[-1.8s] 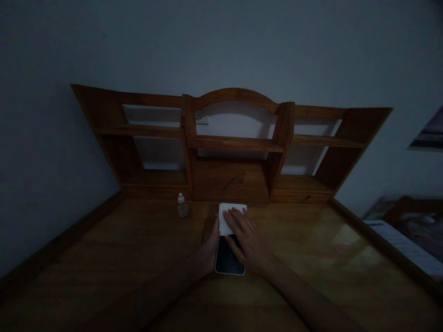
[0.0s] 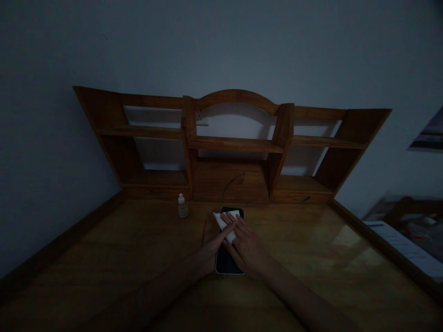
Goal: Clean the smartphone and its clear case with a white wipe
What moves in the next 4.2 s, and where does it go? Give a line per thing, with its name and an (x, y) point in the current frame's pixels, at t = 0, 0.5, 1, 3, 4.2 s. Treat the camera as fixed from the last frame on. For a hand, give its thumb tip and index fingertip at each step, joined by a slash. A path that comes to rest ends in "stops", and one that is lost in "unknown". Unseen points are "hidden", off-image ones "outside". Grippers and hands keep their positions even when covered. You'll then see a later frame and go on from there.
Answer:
left hand: (235, 224)/(241, 230) (229, 219)/(235, 224) (219, 216)/(233, 230) stops

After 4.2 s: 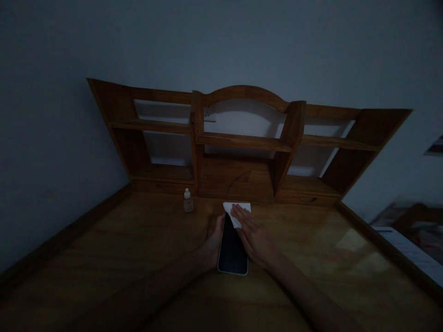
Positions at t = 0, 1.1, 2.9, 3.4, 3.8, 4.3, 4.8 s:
white wipe: (237, 213) (228, 225) hidden (242, 279) (244, 273) (244, 264) (242, 240)
right hand: (239, 231)/(232, 211) (231, 246)/(221, 228) unknown

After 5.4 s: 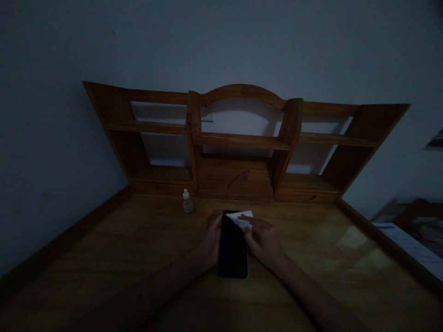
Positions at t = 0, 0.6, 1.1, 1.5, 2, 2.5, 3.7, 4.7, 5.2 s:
white smartphone: (233, 243) (231, 247) (229, 252) (216, 230) (236, 232) stops
white wipe: (242, 219) (241, 215) (234, 217) (252, 208) (243, 213) (239, 215) (239, 214) (233, 221) (232, 221)
left hand: (227, 214)/(243, 222) (227, 213)/(242, 224) (227, 217)/(242, 229) (223, 211)/(232, 217) (237, 226)/(237, 216) (228, 210)/(242, 211) (228, 211)/(243, 213) stops
right hand: (247, 230)/(239, 227) (242, 226)/(235, 214) (241, 227)/(233, 211) (257, 217)/(248, 215) (249, 223)/(241, 209) (242, 232)/(234, 213) (242, 231)/(235, 209) (238, 236)/(228, 216) (237, 237)/(228, 219)

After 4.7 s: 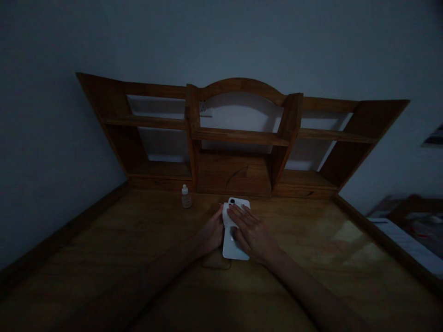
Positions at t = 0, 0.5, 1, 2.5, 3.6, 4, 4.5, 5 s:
white wipe: (231, 215) (231, 215) (244, 205) (234, 217) (237, 212) (232, 213) (243, 208) (241, 209)
right hand: (236, 230)/(227, 211) (236, 231)/(227, 213) (245, 221)/(238, 202) (236, 233)/(228, 215) (238, 229)/(231, 211) (237, 230)/(227, 211) (243, 223)/(235, 205) (241, 224)/(233, 204)

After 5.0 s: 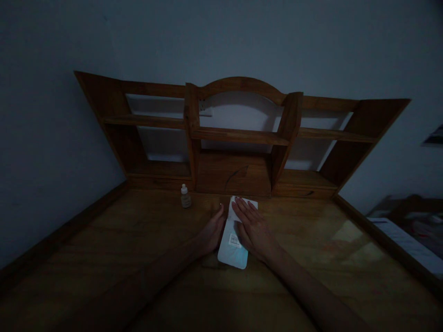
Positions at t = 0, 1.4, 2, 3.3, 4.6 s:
left hand: (227, 205)/(242, 207) (226, 206)/(242, 211) (227, 207)/(243, 212) (226, 207)/(241, 211) (234, 218)/(241, 215)
right hand: (241, 224)/(232, 204) (245, 217)/(238, 209) (241, 220)/(237, 200) (241, 219)/(234, 208) (246, 220)/(243, 201)

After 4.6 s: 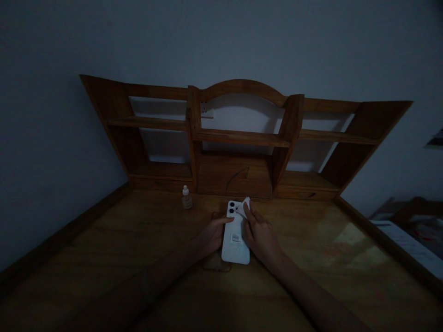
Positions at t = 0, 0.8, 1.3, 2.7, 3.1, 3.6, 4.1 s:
left hand: (235, 220)/(242, 217) (240, 231)/(242, 214) (235, 215)/(242, 216) (237, 222)/(239, 212) (238, 223)/(240, 213) stops
right hand: (247, 222)/(244, 203) (245, 223)/(238, 205) (244, 225)/(235, 206) (241, 228)/(234, 210) stops

